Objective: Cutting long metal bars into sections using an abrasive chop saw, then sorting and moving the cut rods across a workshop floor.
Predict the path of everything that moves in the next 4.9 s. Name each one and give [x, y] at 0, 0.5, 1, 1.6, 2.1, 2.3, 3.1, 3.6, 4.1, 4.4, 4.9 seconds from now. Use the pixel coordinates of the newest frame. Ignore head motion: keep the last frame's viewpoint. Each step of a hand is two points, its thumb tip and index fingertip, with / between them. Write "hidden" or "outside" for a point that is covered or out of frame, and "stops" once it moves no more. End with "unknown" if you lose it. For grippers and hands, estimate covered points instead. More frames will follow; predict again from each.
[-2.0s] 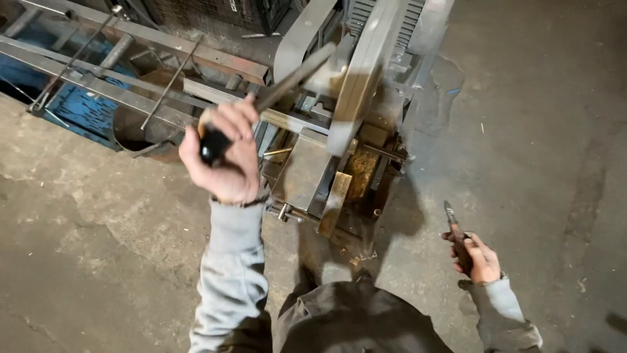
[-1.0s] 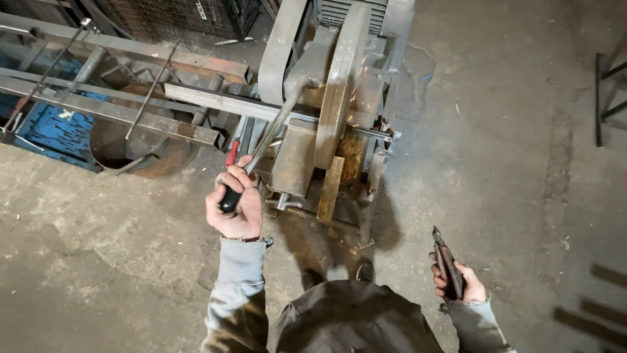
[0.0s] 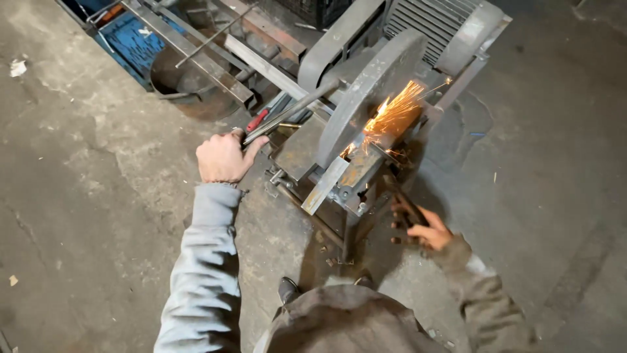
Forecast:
metal pliers: [405, 204] [390, 170] [385, 159] [386, 155] [387, 150] [386, 148] [385, 147] [386, 145] [391, 159] [385, 181] [386, 164]
right hand: [410, 227]/[397, 207] [392, 185]/[396, 169] [386, 175]/[390, 159] [388, 168]/[391, 159] [390, 168]/[387, 149] [392, 166]/[388, 150] [393, 158]/[394, 143] [392, 155]/[398, 145] [397, 170]/[408, 160] [396, 187]/[389, 183] [385, 177]/[385, 175]

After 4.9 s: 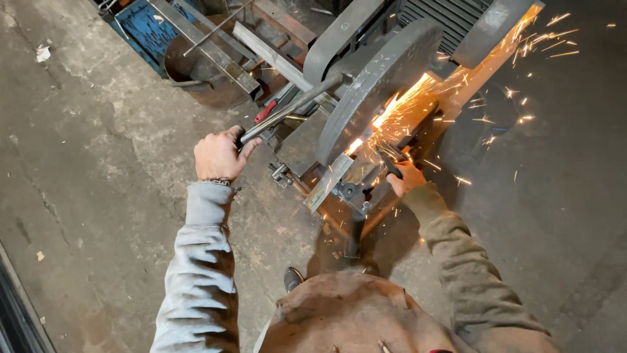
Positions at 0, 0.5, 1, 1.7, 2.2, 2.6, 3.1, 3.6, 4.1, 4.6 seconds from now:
metal pliers: [392, 163] [392, 176] [398, 172] [388, 157] [385, 150] [384, 151] [385, 149] [393, 144] stops
right hand: [390, 176]/[390, 173] [394, 189]/[394, 185] [395, 184]/[398, 182] [382, 173]/[389, 165] [381, 167]/[388, 164] [380, 165]/[385, 163] [385, 161]/[394, 159] [388, 159]/[399, 156] [390, 159]/[399, 151] [390, 155]/[401, 152]

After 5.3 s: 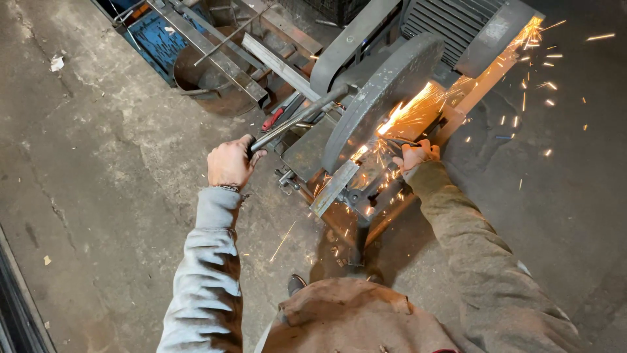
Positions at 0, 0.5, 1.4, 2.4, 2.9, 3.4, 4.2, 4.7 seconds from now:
metal pliers: [398, 145] [396, 145] [396, 147] [402, 150] [404, 151] [427, 153] [422, 167] [422, 171]
right hand: [396, 160]/[406, 153] [395, 159]/[404, 150] [393, 158]/[405, 154] [398, 160]/[410, 156] [403, 158]/[417, 153] [424, 162]/[440, 164] [421, 177]/[435, 174] [420, 182]/[435, 184]

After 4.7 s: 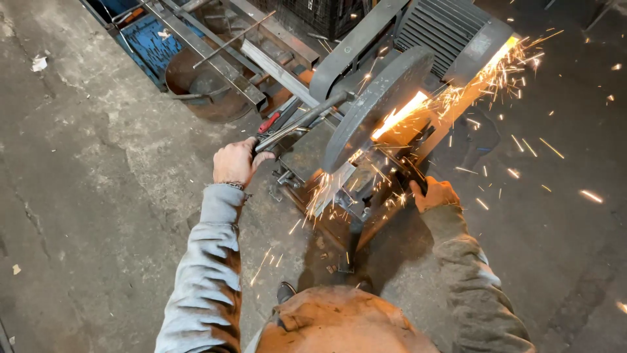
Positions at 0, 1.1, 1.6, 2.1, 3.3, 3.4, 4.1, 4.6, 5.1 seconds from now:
chop saw head with lever handle: [373, 107] [372, 107] [371, 110] [383, 90] [448, 7] [448, 7] [449, 18] stops
metal pliers: [413, 174] [426, 184] [412, 182] [417, 182] [435, 165] [434, 163] [411, 150] [399, 154] [399, 151]
left hand: [275, 156]/[255, 150] [275, 157]/[256, 149] [274, 160]/[254, 156] [287, 121]/[255, 114] outside outside [294, 301]/[292, 287] [296, 333]/[289, 322] [295, 336]/[289, 326]
right hand: [412, 184]/[425, 186] [422, 192]/[434, 197] [410, 191]/[424, 192] [416, 187]/[418, 189] [440, 179]/[446, 173] [438, 169]/[442, 165] [425, 141]/[423, 155] [403, 148]/[413, 157] [404, 142]/[408, 155]

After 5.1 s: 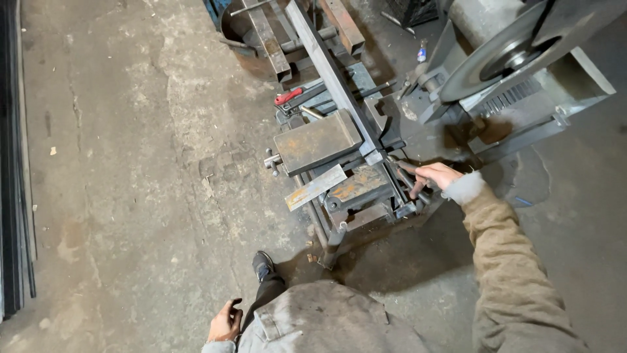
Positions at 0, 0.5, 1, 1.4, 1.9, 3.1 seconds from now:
metal pliers: [409, 176] [408, 174] [407, 173] [418, 181] [446, 175] [419, 173]
left hand: [241, 311]/[239, 299] [241, 312]/[239, 299] [242, 312]/[240, 300] [240, 312]/[237, 301] [239, 313]/[237, 302] [233, 325]/[230, 315]
right hand: [418, 169]/[417, 184] [415, 165]/[422, 179] [414, 169]/[418, 182] [432, 179]/[434, 193] [456, 173]/[457, 186] [424, 162]/[407, 169]

